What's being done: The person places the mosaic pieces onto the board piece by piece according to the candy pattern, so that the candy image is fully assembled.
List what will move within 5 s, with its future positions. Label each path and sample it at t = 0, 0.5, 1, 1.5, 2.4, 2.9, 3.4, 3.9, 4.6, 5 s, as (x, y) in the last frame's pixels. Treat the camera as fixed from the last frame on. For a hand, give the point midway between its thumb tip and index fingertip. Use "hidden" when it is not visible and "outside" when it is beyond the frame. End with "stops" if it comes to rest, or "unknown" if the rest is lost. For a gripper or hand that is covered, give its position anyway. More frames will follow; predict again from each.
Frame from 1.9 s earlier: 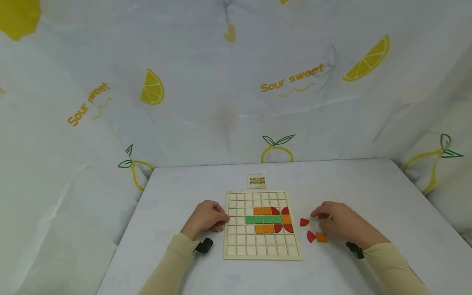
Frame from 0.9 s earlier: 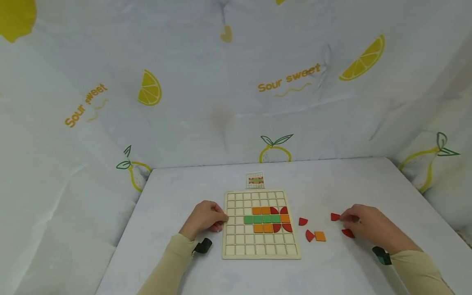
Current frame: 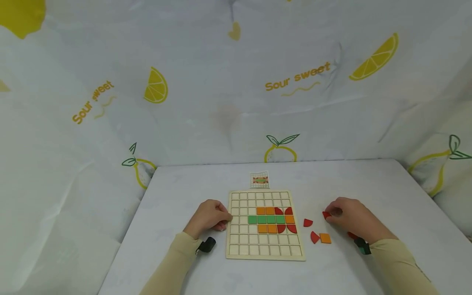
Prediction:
red quarter-circle mosaic piece: (308, 223) (308, 223) (308, 223) (308, 223) (308, 223) (308, 223) (313, 224) (310, 222) (280, 208) (256, 207)
right hand: (334, 220) (337, 220) (340, 225) (338, 224) (314, 225) (315, 227) (322, 228) (316, 225) (286, 211) (262, 210)

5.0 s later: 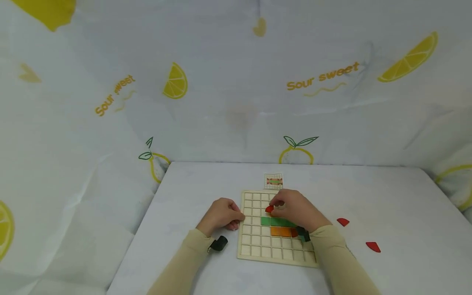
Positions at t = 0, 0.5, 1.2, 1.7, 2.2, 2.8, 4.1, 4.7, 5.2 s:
red quarter-circle mosaic piece: (330, 245) (330, 245) (330, 245) (330, 245) (330, 245) (330, 245) (330, 243) (319, 231) (279, 226)
right hand: (276, 212) (273, 212) (271, 214) (284, 212) (346, 234) (372, 238) (340, 250) (327, 238) (287, 233)

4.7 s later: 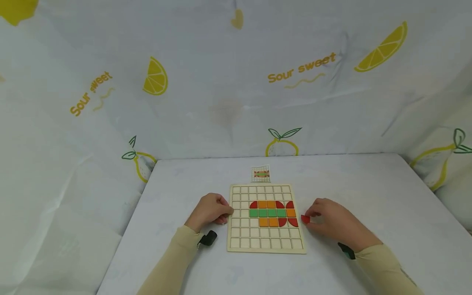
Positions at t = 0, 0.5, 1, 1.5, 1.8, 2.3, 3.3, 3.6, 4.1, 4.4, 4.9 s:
red quarter-circle mosaic piece: (305, 219) (267, 217) (256, 221) stops
red quarter-circle mosaic piece: (327, 208) (327, 208) (327, 208) (327, 208) (327, 208) (327, 208) (326, 208) (322, 206) (319, 205) (307, 201) (265, 198)
right hand: (312, 225) (274, 223) (263, 225) (262, 225) (263, 225) (272, 215) (334, 209) (331, 210) (326, 210) (313, 205) (272, 200)

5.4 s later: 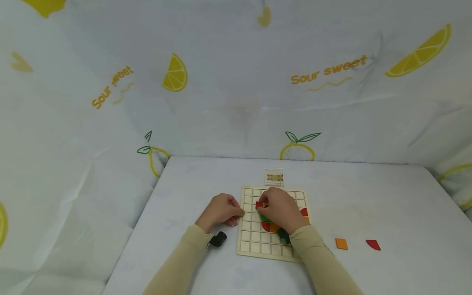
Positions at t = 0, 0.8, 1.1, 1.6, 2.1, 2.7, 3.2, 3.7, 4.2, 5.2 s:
orange square mosaic piece: (341, 243) (341, 243) (341, 243) (341, 243) (341, 243) (341, 243) (331, 231) (296, 214) (266, 213) (256, 216)
right hand: (265, 209) (261, 210) (261, 209) (300, 221) (345, 242) (351, 248) (340, 235) (305, 219) (275, 216) (264, 220)

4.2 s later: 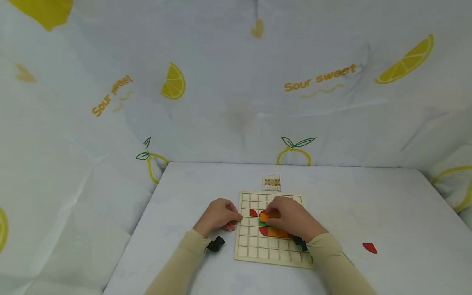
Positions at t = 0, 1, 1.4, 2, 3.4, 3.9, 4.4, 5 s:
orange square mosaic piece: (263, 217) (253, 221) stops
red quarter-circle mosaic piece: (370, 247) (370, 247) (370, 247) (370, 247) (368, 247) (368, 246) (360, 243) (337, 231)
right hand: (272, 221) (261, 225) (260, 225) (264, 223) (376, 246) (378, 253) (364, 249) (341, 234)

